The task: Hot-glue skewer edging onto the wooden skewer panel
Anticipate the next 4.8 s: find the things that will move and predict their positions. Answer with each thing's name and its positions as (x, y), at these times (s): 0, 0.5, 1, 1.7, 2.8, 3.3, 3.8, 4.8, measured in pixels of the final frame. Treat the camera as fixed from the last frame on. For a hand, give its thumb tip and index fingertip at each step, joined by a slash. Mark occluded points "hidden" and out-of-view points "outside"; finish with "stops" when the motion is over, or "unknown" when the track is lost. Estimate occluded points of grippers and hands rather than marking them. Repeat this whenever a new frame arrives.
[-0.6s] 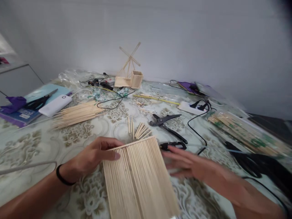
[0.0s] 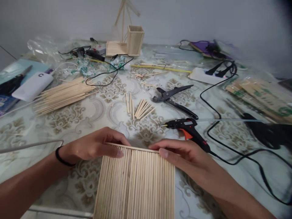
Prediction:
wooden skewer panel: (136, 189) (132, 181) (135, 179) (135, 179) (134, 179) (134, 179) (135, 180) (130, 180)
left hand: (125, 156)/(131, 154) (127, 155)/(129, 157) (129, 154)/(133, 155) (129, 153)/(132, 155) (129, 154)/(133, 156) (129, 154)/(131, 157) (127, 154)/(131, 156) (126, 144)/(132, 156)
right hand: (154, 149)/(145, 149) (143, 155)/(146, 164) (149, 149)/(141, 148) (151, 148)/(142, 149) (152, 148)/(149, 155) (150, 149)/(156, 161) (151, 150)/(157, 162) (148, 151)/(157, 159)

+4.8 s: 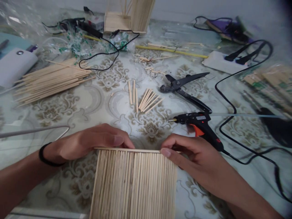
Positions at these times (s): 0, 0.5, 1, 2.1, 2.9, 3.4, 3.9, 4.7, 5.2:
wooden skewer panel: (134, 187) (143, 186) hidden (140, 155) (204, 191) (162, 182) (152, 168) stops
left hand: (129, 145)/(135, 158) (118, 142)/(123, 141) unknown
right hand: (154, 151)/(164, 159) (194, 133)/(179, 146) (263, 136)/(228, 144) outside unknown

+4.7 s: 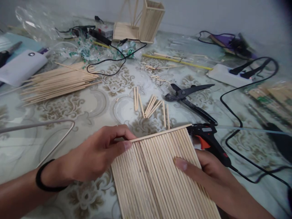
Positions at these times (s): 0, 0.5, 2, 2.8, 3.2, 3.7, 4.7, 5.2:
wooden skewer panel: (160, 179) (160, 180) (154, 183) (156, 184) (156, 184) stops
left hand: (137, 142)/(136, 153) (140, 148)/(140, 151) (135, 146)/(137, 157) (138, 145)/(139, 153) (138, 144)/(139, 152) (139, 147)/(141, 152) (139, 146)/(142, 152) (138, 148)/(139, 153)
right hand: (173, 155)/(174, 171) (169, 153)/(165, 163) (171, 157)/(159, 154) (173, 157)/(162, 157) (173, 157)/(161, 155) (172, 158)/(161, 156) (171, 160)/(158, 156) (170, 160)/(159, 159)

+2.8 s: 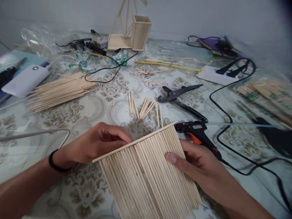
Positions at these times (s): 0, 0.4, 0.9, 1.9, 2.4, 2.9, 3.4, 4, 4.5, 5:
wooden skewer panel: (148, 178) (148, 178) (148, 178) (147, 179) (147, 179) (145, 181) (152, 183) (149, 187) (151, 185) (152, 181)
left hand: (131, 144)/(133, 151) (131, 143)/(133, 150) (132, 145)/(134, 150) (131, 144)/(134, 149) (130, 146)/(133, 151) (131, 146)/(133, 152) (130, 148)/(132, 152) stops
right hand: (164, 153)/(156, 154) (163, 153)/(155, 153) (163, 154)/(155, 154) (161, 156)/(152, 154) (161, 156)/(153, 157) (161, 157)/(152, 159) (165, 158)/(156, 158) (165, 159)/(155, 160) (163, 158)/(154, 158) (163, 156)/(156, 160)

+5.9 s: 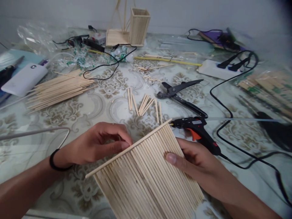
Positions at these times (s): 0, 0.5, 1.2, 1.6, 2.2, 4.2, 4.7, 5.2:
wooden skewer panel: (147, 181) (149, 187) (151, 184) (151, 173) (155, 167) (170, 127) (174, 128) (179, 125)
left hand: (130, 146)/(132, 153) (131, 164)/(129, 166) (130, 158)/(131, 159) (127, 143)/(133, 147) (129, 144)/(141, 130) (126, 131)/(126, 144) (125, 132)/(117, 149) (120, 129)/(115, 147)
right hand: (162, 154)/(151, 150) (164, 165)/(153, 159) (163, 166)/(153, 157) (162, 148)/(153, 146) (167, 138)/(158, 135) (183, 160)/(158, 160) (181, 161)/(157, 158) unknown

